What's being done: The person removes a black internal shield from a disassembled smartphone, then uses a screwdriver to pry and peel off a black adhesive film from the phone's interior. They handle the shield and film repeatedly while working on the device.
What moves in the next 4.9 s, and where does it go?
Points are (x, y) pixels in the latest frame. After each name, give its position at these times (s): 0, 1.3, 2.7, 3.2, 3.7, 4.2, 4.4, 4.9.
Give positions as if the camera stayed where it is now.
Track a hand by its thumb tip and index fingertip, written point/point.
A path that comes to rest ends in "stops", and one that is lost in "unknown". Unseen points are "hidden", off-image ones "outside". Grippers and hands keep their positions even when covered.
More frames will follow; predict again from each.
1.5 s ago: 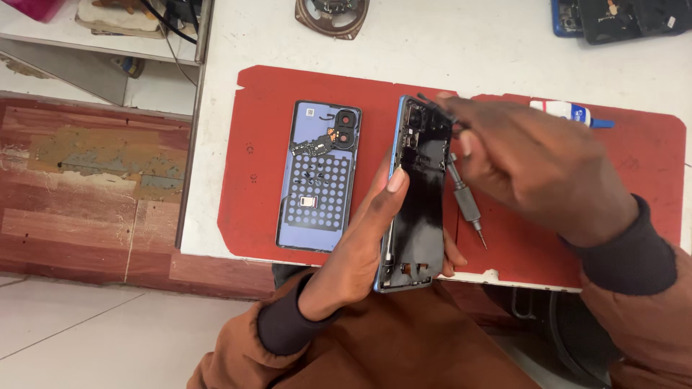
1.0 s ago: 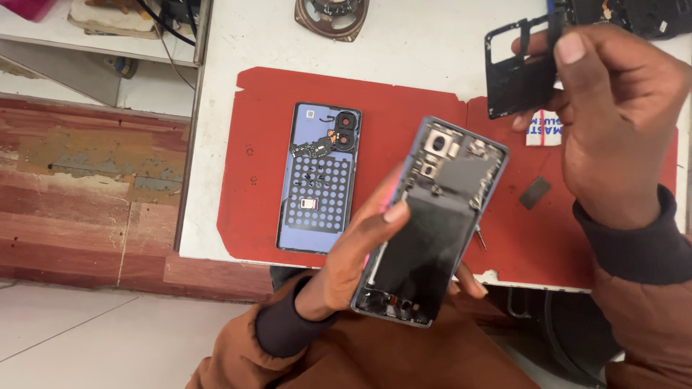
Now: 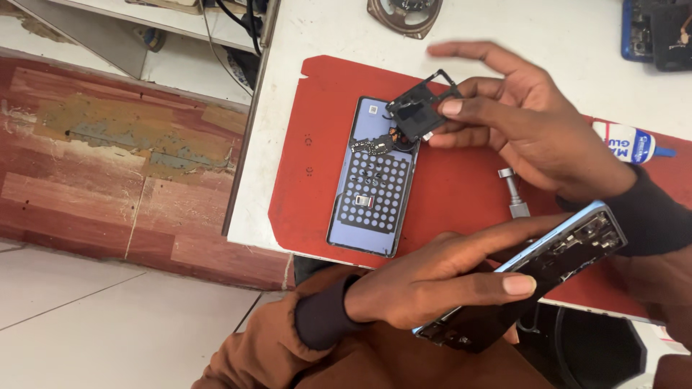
opened blue-framed smartphone: (519, 279) (515, 271) (459, 201) (485, 216) (488, 213) (488, 215) (489, 216) (498, 221)
black plastic internal shield: (423, 106) (392, 127) (387, 130) stops
black adhesive film: (492, 311) (489, 303) (468, 234) (561, 119) (551, 114) (549, 116) (550, 115) (563, 108)
left hand: (536, 278)/(563, 219) (521, 266)/(548, 214) (405, 182)/(455, 148) (449, 197)/(492, 165) (454, 195)/(490, 161) (457, 197)/(493, 165) (459, 196)/(494, 167) (468, 200)/(505, 175)
right hand: (454, 111)/(434, 55) (417, 172)/(418, 126) (533, 247)/(509, 236) (594, 139)/(603, 144) (582, 123)/(608, 139) (583, 116)/(610, 133) (588, 118)/(608, 129) (603, 107)/(611, 116)

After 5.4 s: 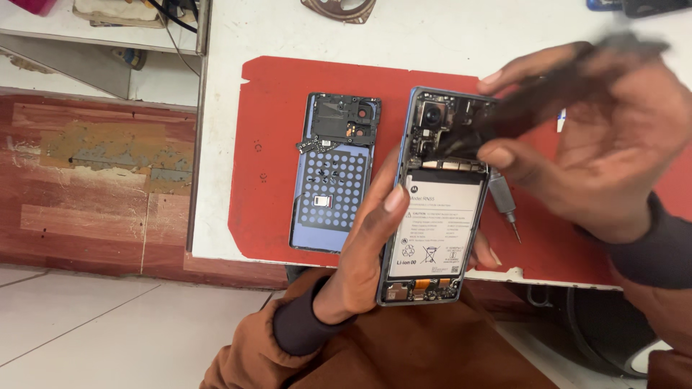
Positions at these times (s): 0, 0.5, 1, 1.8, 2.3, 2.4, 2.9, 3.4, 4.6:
black adhesive film: (546, 95) (465, 231) (492, 244) (538, 220) (506, 75) (498, 72) (484, 66) (507, 77) (501, 71)
left hand: (399, 188)/(442, 142) (398, 193)/(439, 143) (405, 194)/(433, 135) (418, 205)/(442, 138) (393, 181)/(436, 141) (392, 180)/(436, 142) (390, 177)/(439, 145) (401, 181)/(443, 136) (418, 179)/(452, 144)
right hand: (521, 135)/(528, 114) (498, 246)/(472, 235) (468, 164)/(452, 153) (445, 179)/(454, 154) (479, 128)/(501, 81) (472, 145)/(491, 78) (474, 158)/(461, 99) (455, 161)/(452, 87) (456, 154)/(451, 93)

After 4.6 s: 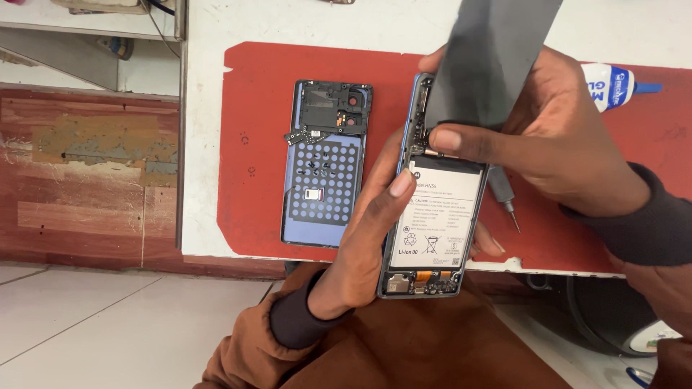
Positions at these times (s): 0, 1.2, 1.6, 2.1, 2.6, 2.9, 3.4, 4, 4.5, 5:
opened blue-framed smartphone: (441, 188) (438, 179) (451, 158) (445, 178) (438, 186) (437, 186) (435, 184) (450, 153) (449, 162) (471, 149)
black adhesive film: (492, 54) (443, 45) (464, 40) (444, 51) (425, 66) (415, 74) (414, 76) (463, 29) (459, 39) (486, 29)
left hand: (406, 173)/(443, 134) (399, 177)/(377, 106) (459, 208)/(434, 159) (473, 181)/(470, 165) (448, 174)/(455, 165) (442, 165)/(458, 146) (452, 161)/(453, 146) (416, 171)/(386, 125) (432, 161)/(454, 137) (408, 173)/(458, 123)
right hand: (446, 144)/(439, 79) (487, 71)/(458, 93) (510, 43)/(480, 81) (488, 86)/(465, 111) (460, 108)/(435, 102) (456, 107)/(431, 99) (453, 108)/(429, 101) (511, 45)/(474, 71) (513, 57)/(480, 95) (548, 20)/(515, 73)

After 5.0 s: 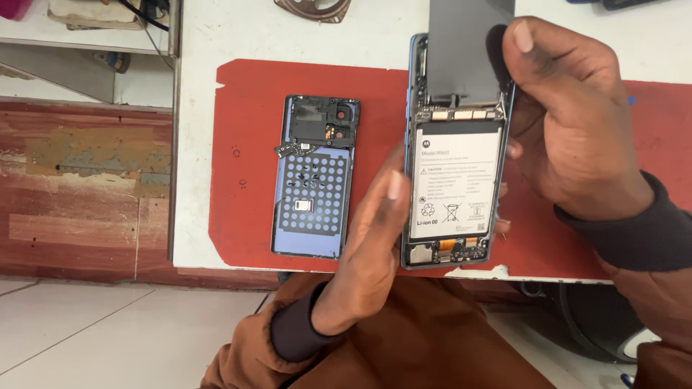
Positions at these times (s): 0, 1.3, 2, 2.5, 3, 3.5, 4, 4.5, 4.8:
opened blue-framed smartphone: (457, 153) (445, 152) (465, 168) (459, 166) (471, 168) (476, 168) (475, 170) (470, 171) (453, 169)
black adhesive film: (468, 43) (437, 200) (452, 203) (446, 200) (460, 197) (464, 194) (464, 194) (459, 200) (445, 199)
left hand: (398, 176)/(446, 130) (395, 187)/(401, 127) (416, 201)/(420, 132) (424, 204)/(428, 131) (445, 210)/(440, 131) (459, 210)/(446, 131) (461, 210)/(448, 135) (455, 210)/(441, 134) (430, 206)/(421, 128)
right hand: (524, 35)/(496, 83) (437, 160)/(444, 135) (474, 138)/(461, 85) (455, 147)/(460, 102) (510, 107)/(483, 102) (478, 119)/(481, 109) (473, 123)/(479, 113) (458, 130)/(458, 94) (477, 123)/(457, 64)

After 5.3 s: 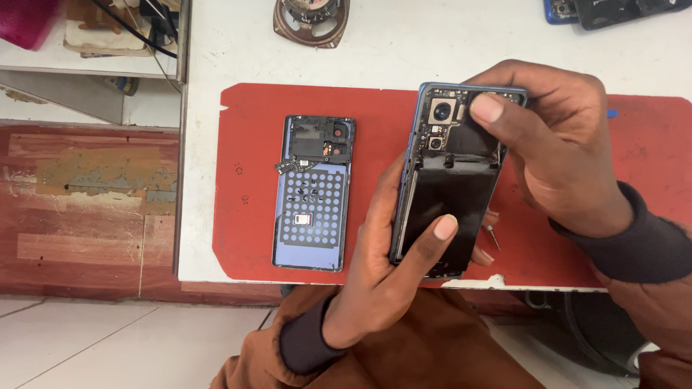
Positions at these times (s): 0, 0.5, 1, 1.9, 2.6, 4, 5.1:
opened blue-framed smartphone: (455, 180) (454, 181) (442, 161) (405, 182) (395, 185) stops
black adhesive film: (447, 209) (449, 209) (438, 183) (406, 200) (397, 194) (397, 200) (397, 200)
left hand: (447, 218)/(430, 147) (454, 225)/(434, 141) (384, 234)/(304, 155) (352, 219)/(326, 158) (429, 273)/(437, 241) (475, 351)/(488, 315) (307, 142)/(328, 118)
right hand: (483, 106)/(462, 114) (478, 98)/(453, 106) (463, 79)/(443, 73) (420, 121)/(404, 97) (416, 130)/(400, 106) (399, 154)/(394, 99) (416, 139)/(403, 92)

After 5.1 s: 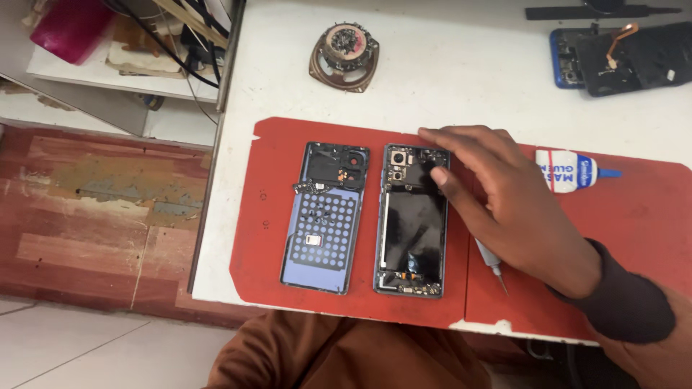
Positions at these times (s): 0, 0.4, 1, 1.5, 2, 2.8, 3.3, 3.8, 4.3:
left hand: (338, 176)/(356, 155) (328, 182)/(347, 159) (320, 182)/(340, 157) (315, 180)/(335, 154) (311, 178)/(332, 151) (307, 178)/(328, 150) (303, 178)/(324, 148) (301, 174)/(325, 145) (241, 151)/(267, 125)
right hand: (433, 179)/(423, 138) (430, 179)/(427, 130) (434, 185)/(430, 140) (439, 176)/(436, 134) (452, 168)/(446, 117) (451, 171)/(449, 157) (449, 187)/(418, 161) (434, 183)/(427, 163) (468, 244)/(494, 222)

